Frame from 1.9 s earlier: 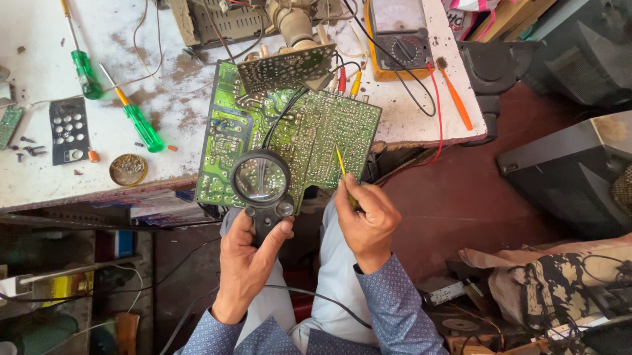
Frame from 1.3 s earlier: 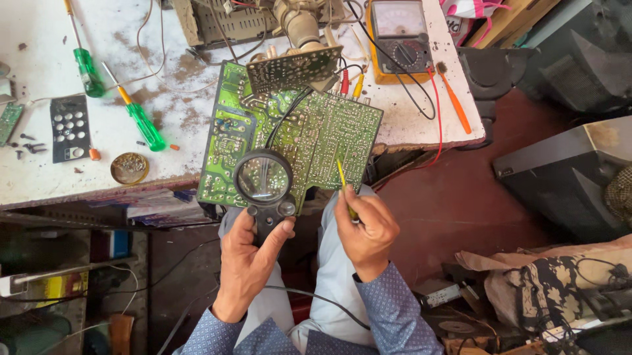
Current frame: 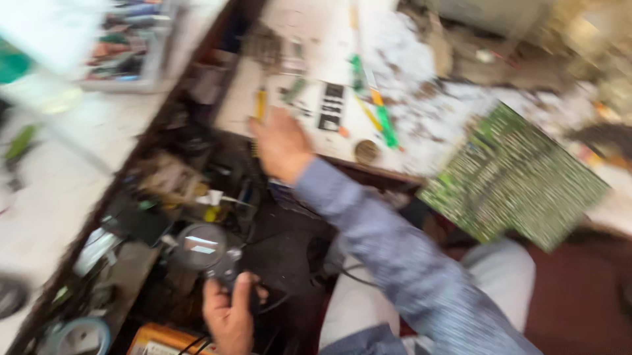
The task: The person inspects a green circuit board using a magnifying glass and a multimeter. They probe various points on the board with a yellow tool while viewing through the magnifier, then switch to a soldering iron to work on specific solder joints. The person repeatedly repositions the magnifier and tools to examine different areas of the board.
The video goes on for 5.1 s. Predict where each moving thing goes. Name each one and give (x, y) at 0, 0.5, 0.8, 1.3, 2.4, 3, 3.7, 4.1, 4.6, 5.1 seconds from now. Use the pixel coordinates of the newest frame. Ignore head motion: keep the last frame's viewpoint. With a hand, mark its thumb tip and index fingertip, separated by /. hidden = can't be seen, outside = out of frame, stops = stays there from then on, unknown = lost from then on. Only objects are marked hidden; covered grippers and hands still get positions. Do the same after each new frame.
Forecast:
black magnifying glass: (215, 260) (298, 261) (360, 261) (469, 299) (556, 242) (557, 241) (555, 240) (556, 239) (556, 239) (547, 238)
yellow soldering iron: (261, 101) (285, 162) outside outside outside (631, 267) (628, 264) outside (626, 263) (614, 262)
right hand: (272, 147)/(259, 125) (280, 172)/(282, 143) outside/(596, 228) outside outside/(631, 274) outside/(622, 262) outside/(618, 257) outside/(626, 261) outside/(622, 262) (624, 262)/(612, 260)

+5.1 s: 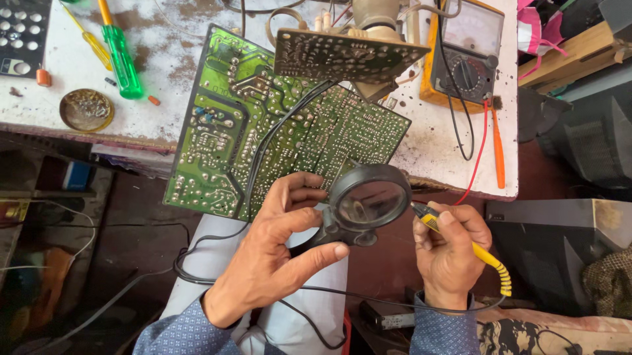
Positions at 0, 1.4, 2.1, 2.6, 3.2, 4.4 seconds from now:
black magnifying glass: (354, 216) (84, 64) (152, 238) (310, 225) (311, 230) (315, 233)
yellow soldering iron: (436, 223) (348, 222) (378, 254) (492, 284) (423, 242) (415, 241)
large green circuit board: (282, 130) (282, 100) (255, 119) stops
left hand: (343, 256)/(330, 231) (119, 101)/(132, 110) (198, 252)/(184, 232) (306, 268)/(305, 244) (304, 275)/(316, 241) (309, 278)/(318, 245)
right hand: (451, 216)/(441, 214) (314, 203)/(333, 211) (352, 259)/(365, 245) (521, 299)/(501, 282) (438, 238)/(429, 232) (429, 235)/(418, 233)

